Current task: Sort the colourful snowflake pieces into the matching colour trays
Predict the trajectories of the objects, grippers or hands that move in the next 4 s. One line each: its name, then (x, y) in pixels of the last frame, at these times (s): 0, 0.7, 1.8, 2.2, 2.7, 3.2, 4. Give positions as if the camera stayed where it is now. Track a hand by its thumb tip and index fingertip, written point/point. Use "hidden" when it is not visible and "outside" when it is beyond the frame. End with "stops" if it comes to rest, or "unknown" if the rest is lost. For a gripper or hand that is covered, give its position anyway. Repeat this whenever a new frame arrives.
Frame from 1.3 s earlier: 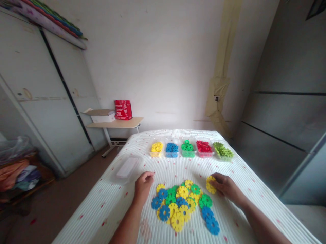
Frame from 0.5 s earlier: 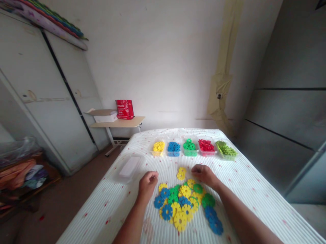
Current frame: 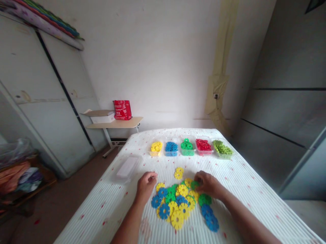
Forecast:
small bunch of yellow snowflake pieces: (179, 174) (179, 174) (179, 173) (178, 172) (157, 146) hidden hidden
green snowflake piece: (195, 185) (208, 198) (203, 198) stops
left hand: (155, 178)/(157, 176) (155, 177)/(157, 176) (175, 180)/(182, 168) (175, 174)/(179, 175) (156, 142)/(155, 138) (149, 170)/(153, 169) (149, 174)/(152, 172)
right hand: (198, 189)/(196, 183) (213, 198)/(211, 194) (204, 166)/(203, 169) (204, 167)/(203, 169) (205, 167)/(203, 169) (201, 171)/(198, 171) (187, 188)/(183, 185)

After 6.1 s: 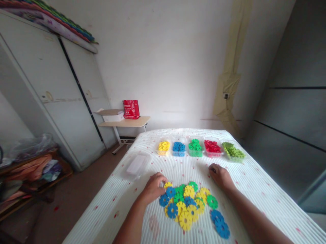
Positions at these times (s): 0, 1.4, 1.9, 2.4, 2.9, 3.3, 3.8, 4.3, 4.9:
yellow snowflake piece: (168, 185) (169, 177) (169, 177) (169, 177) (169, 177) (169, 177) (169, 177) (169, 177) hidden
blue snowflake piece: (170, 192) (170, 191) (163, 199) (162, 199) (169, 161) hidden hidden hidden hidden
pile of mixed snowflake pieces: (187, 203) (187, 203) (187, 203) (187, 203) (187, 203) (187, 203) (187, 203) (190, 204) (182, 174)
left hand: (163, 189)/(168, 185) (169, 195)/(171, 187) (161, 199)/(164, 195) (160, 202)/(162, 197) (172, 159)/(168, 159) (172, 153)/(171, 152) (163, 174)/(163, 173) (187, 240)/(186, 193) (180, 179)/(180, 168)
right hand: (212, 172)/(210, 172) (212, 172)/(210, 172) (212, 172)/(210, 172) (212, 172)/(210, 173) (211, 172)/(209, 173) (212, 173)/(209, 173) (213, 186)/(213, 187) (221, 236)/(212, 211) (193, 181)/(191, 176)

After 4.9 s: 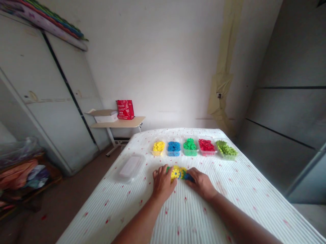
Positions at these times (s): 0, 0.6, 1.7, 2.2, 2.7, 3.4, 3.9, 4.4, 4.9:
green snowflake piece: (206, 200) (206, 200) (206, 200) (206, 200) (205, 192) (204, 183) (192, 186) stops
yellow snowflake piece: hidden (194, 174) (184, 170) hidden hidden hidden hidden hidden hidden
left hand: (175, 179)/(175, 168) (156, 171)/(157, 168) (156, 172)/(158, 170) (157, 172)/(159, 170) (154, 172)/(157, 170) (155, 173)/(157, 171) (156, 173)/(159, 171) (168, 180)/(170, 176) (166, 177)/(167, 181)
right hand: (188, 180)/(186, 176) (202, 172)/(198, 169) (188, 173)/(182, 168) unknown

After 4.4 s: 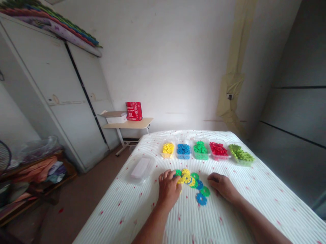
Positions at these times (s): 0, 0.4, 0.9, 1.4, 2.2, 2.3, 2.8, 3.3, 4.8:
yellow snowflake piece: (180, 181) (180, 181) (180, 181) (181, 182) (170, 151) (169, 147) hidden hidden hidden
blue snowflake piece: (199, 184) (199, 184) (199, 184) (199, 184) (199, 184) (199, 184) (199, 184) (200, 184) (195, 171)
left hand: (179, 183)/(181, 180) (178, 181)/(178, 185) (178, 182)/(179, 173) (179, 183)/(179, 180) unknown
right hand: (211, 182)/(209, 183) (211, 182)/(209, 183) (211, 182)/(208, 183) (211, 182)/(208, 183) (211, 183)/(208, 183) (211, 182)/(209, 183) (204, 182)/(204, 184) (202, 185)/(202, 182) (196, 173)/(194, 170)

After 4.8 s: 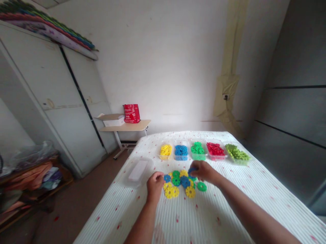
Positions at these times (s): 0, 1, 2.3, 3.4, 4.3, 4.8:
blue snowflake piece: (167, 178) (168, 178) (184, 177) hidden hidden hidden
blue snowflake piece: (185, 182) (185, 182) hidden hidden (176, 184) (177, 183)
left hand: (162, 176)/(164, 175) (166, 179)/(167, 177) (183, 174)/(181, 174) (158, 176)/(160, 174) stops
right hand: (193, 174)/(191, 171) (206, 172)/(204, 173) (206, 172)/(203, 174) (186, 180)/(183, 177) (177, 182)/(177, 186) (181, 181)/(179, 176)

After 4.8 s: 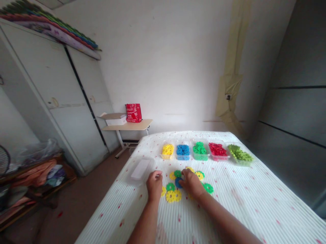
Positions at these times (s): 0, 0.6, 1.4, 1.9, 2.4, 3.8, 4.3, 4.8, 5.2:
green snowflake piece: hidden hidden (199, 175) (199, 175) (199, 175) (201, 177) (201, 155) hidden hidden
left hand: (160, 175)/(162, 174) (160, 176)/(162, 173) (160, 176)/(163, 174) (187, 179)/(194, 172) (186, 178)/(190, 181) (196, 176)/(199, 174) (199, 158)/(198, 155) (175, 166)/(177, 164) (153, 180)/(156, 178)
right hand: (182, 181)/(181, 176) (185, 184)/(180, 179) (208, 167)/(207, 168) (213, 174)/(210, 175) (203, 180)/(197, 181) (213, 175)/(208, 174) (214, 174)/(208, 172) (213, 174)/(207, 173) (201, 171)/(198, 170)

